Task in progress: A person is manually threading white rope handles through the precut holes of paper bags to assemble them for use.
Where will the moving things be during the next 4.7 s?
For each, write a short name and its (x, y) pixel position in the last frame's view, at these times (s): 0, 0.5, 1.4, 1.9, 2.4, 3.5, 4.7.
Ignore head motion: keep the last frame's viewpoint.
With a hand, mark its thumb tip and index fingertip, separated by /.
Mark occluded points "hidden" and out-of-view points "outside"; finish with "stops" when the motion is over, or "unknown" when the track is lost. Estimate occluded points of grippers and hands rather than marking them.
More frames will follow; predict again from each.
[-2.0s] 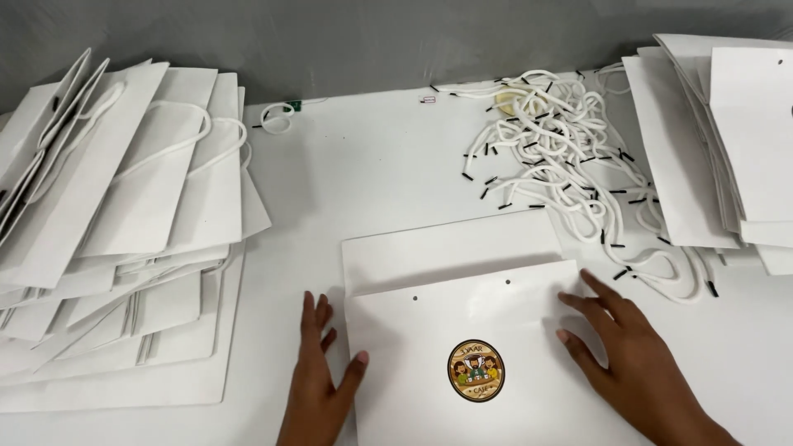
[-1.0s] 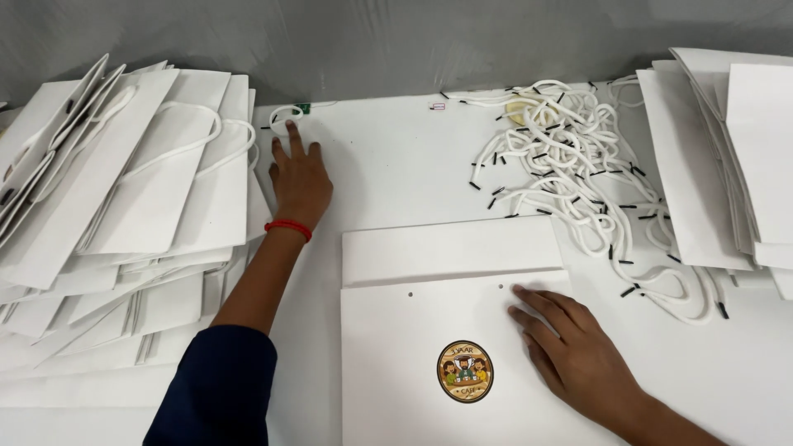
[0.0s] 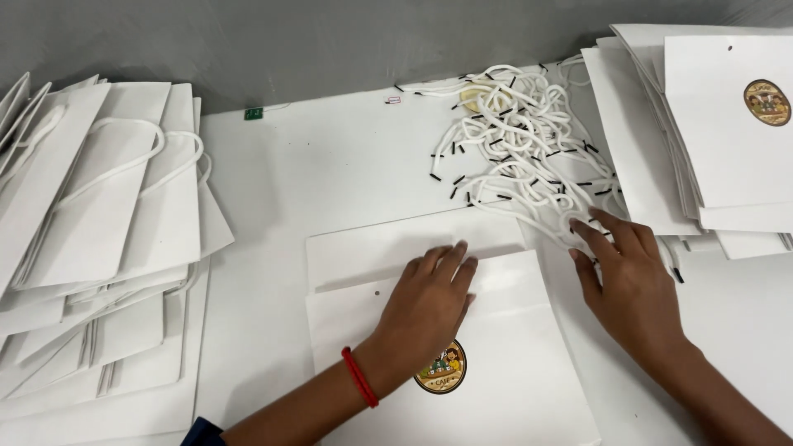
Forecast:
white rope handle with black tips: hidden (569, 254) (491, 331) (497, 331) (499, 332) (523, 287) (506, 347)
left hand: (468, 293)/(472, 262) (470, 314)/(466, 270) (463, 309)/(459, 275) (461, 308)/(459, 280) (459, 311)/(457, 280) (451, 307)/(460, 282) (447, 324)/(471, 297)
right hand: (576, 257)/(571, 231) (601, 266)/(590, 254) (543, 301)/(509, 273) (537, 308)/(510, 287) (529, 301)/(513, 286) (487, 322)/(468, 300) (488, 311)/(479, 295)

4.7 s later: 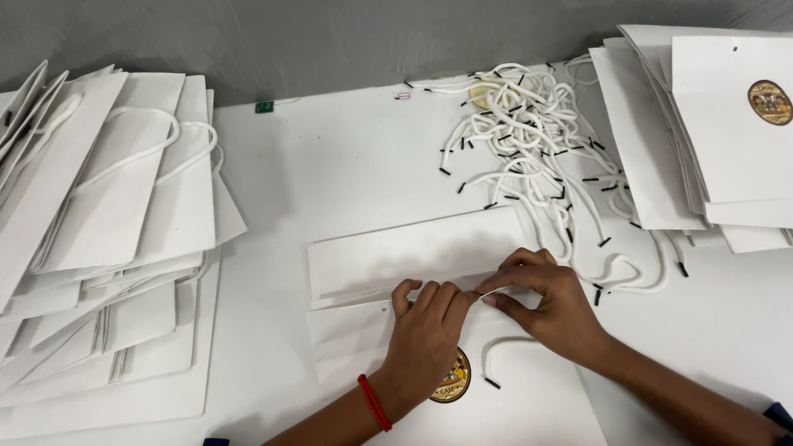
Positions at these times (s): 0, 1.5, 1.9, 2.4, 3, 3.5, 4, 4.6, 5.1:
white rope handle with black tips: (508, 341) (530, 330) (533, 346) (470, 346) (453, 307) (476, 368) (467, 357) (397, 323) (447, 351)
left hand: (449, 318)/(473, 292) (503, 356)/(506, 282) (505, 396)/(498, 374) (390, 337)/(367, 290) (373, 323)/(370, 304) (380, 323)/(380, 310) (383, 320)/(378, 306) (381, 325)/(378, 299) (378, 322)/(385, 301)
right hand: (490, 305)/(481, 289) (533, 343)/(528, 315) (655, 285)/(661, 270) (511, 338)/(487, 331) (386, 327)/(384, 322) (385, 324)/(392, 302) (384, 311)/(388, 301) (395, 328)/(410, 320) (408, 410)/(404, 401)

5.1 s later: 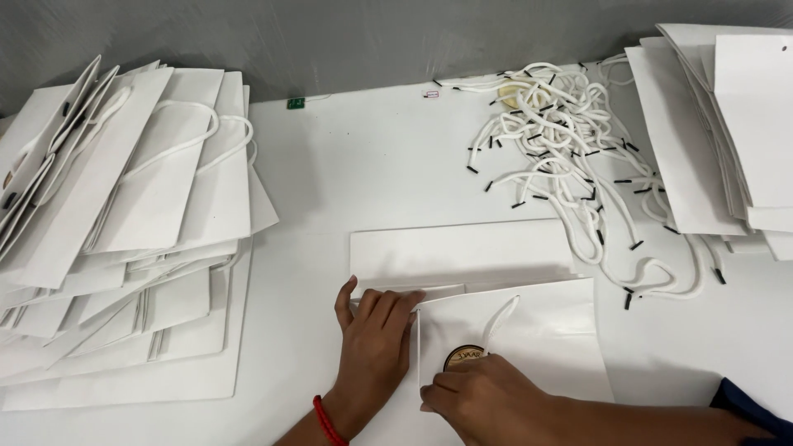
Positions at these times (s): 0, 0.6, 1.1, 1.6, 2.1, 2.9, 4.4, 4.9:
white paper bag with round logo: (473, 344) (470, 351) (426, 272) (476, 294) (464, 273) (452, 251) (454, 303) (460, 301)
white rope handle with black tips: (477, 347) (471, 405) (401, 275) (443, 246) (433, 220) (422, 200) (405, 237) (411, 230)
white rope handle with black tips: hidden hidden hidden hidden hidden hidden (605, 293) (651, 269)
left hand: (409, 314)/(417, 293) (401, 325)/(422, 310) (452, 388)/(455, 375) (490, 376)/(490, 341) (467, 334)/(475, 305) (448, 295)/(452, 273) (472, 278)/(449, 272) (490, 290)/(462, 286)
right hand: (437, 402)/(433, 393) (463, 336)/(465, 302) (493, 283)/(473, 256) (542, 373)/(492, 318) (595, 276)/(577, 259) (596, 258)/(573, 235) (658, 294)/(644, 290) (556, 298)/(549, 281)

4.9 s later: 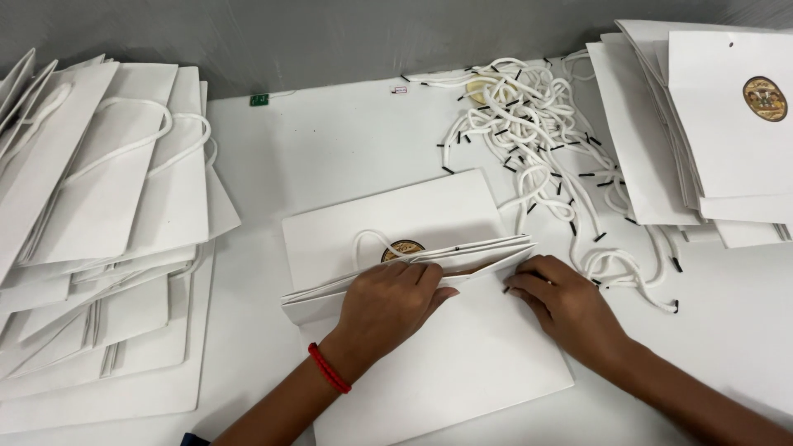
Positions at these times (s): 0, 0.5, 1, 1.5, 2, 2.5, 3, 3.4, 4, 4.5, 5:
white rope handle with black tips: (372, 233) (376, 239) (382, 249) (379, 248) (380, 247) (386, 246) (385, 246) (389, 244) (386, 248) (386, 243) (401, 256)
white rope handle with black tips: (605, 266) (592, 277) (582, 289) (576, 289) (588, 290) (603, 309) (607, 306) (610, 306) (581, 298) (528, 323) (510, 413)
left hand: (451, 291)/(424, 289) (455, 293)/(448, 279) (458, 300)/(452, 286) (459, 301)/(454, 289) (454, 307)/(456, 300) (468, 314)/(452, 311) (454, 310)/(453, 308) (459, 313)/(458, 314) (450, 312)/(456, 304) (448, 318)/(452, 311) (501, 432)/(486, 416)
right hand: (517, 297)/(510, 280) (521, 328)/(502, 303) (489, 304)/(470, 288) (488, 310)/(475, 292) (478, 310)/(474, 289) (481, 314)/(472, 298) (485, 301)/(476, 287) (487, 311)/(473, 291) (491, 333)/(495, 321) (488, 397)/(474, 377) (550, 391)/(569, 381)

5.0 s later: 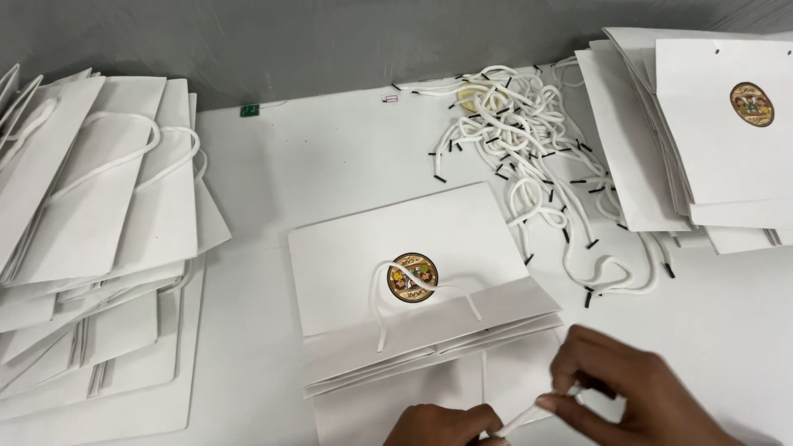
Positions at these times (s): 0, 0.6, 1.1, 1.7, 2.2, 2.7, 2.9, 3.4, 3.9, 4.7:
white paper bag with round logo: (424, 316) (424, 318) (426, 317) (436, 318) (435, 319) (432, 319) (433, 319) (435, 319) stops
white rope handle with black tips: (396, 266) (393, 263) (394, 262) (397, 247) (391, 246) (391, 245) (392, 246) (392, 247) (395, 248) (404, 245)
white rope handle with black tips: (511, 424) (483, 378) (492, 356) (499, 348) (392, 323) (380, 326) (381, 324) (416, 345) (451, 367) (426, 379)
left hand: (502, 443)/(487, 426) (429, 404)/(436, 372) (396, 398)/(398, 367) (378, 321)/(376, 322) (369, 318)/(378, 309) (371, 325)/(378, 315) (367, 328)/(377, 315) (379, 333)/(378, 324) (389, 336)/(384, 336) (371, 337)/(378, 315)
right hand: (550, 401)/(570, 390) (528, 382)/(509, 365) (453, 423)/(443, 410) (425, 414)/(439, 402) (400, 333)/(405, 323) (384, 358)/(394, 357) (379, 356)/(391, 358) (387, 333)/(393, 321) (396, 335)/(391, 323) (411, 379)/(392, 346)

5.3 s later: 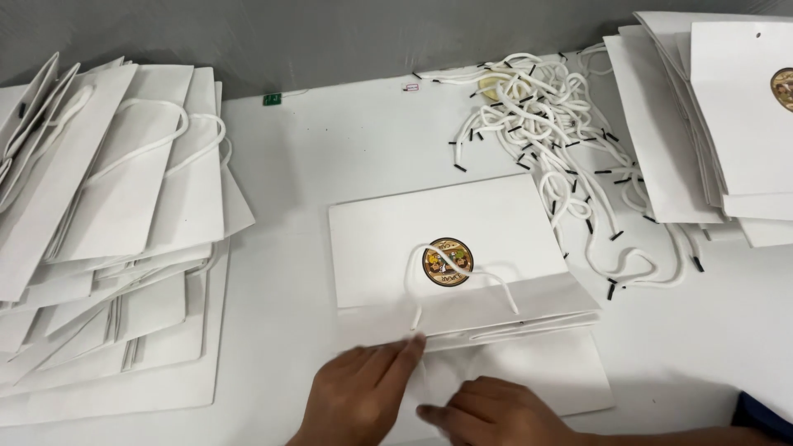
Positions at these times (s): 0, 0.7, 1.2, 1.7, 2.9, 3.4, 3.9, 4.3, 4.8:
white paper bag with round logo: (461, 297) (451, 302) (432, 292) (89, 176) (55, 180) stops
white rope handle with black tips: (431, 248) (416, 257) (394, 259) outside hidden hidden hidden hidden hidden
white rope handle with black tips: (428, 378) (428, 434) (435, 422) (166, 134) (59, 123) stops
stack of white paper bags: (719, 121) (719, 121) (719, 121) (719, 121) (605, 258) (615, 274) (607, 278) (545, 229) (492, 251)
left hand: (392, 356)/(405, 334) (343, 346)/(324, 321) (313, 352)/(283, 321) (68, 309)/(83, 283) (503, 294)/(505, 287) (534, 334)/(507, 290) (529, 324)/(474, 259) (427, 325)/(379, 262) (354, 329)/(284, 278)
right hand: (461, 422)/(437, 410) (558, 316)/(560, 274) (582, 323)/(566, 303) (646, 247)/(640, 230) (555, 406)/(537, 377) (714, 273)/(770, 252) unknown

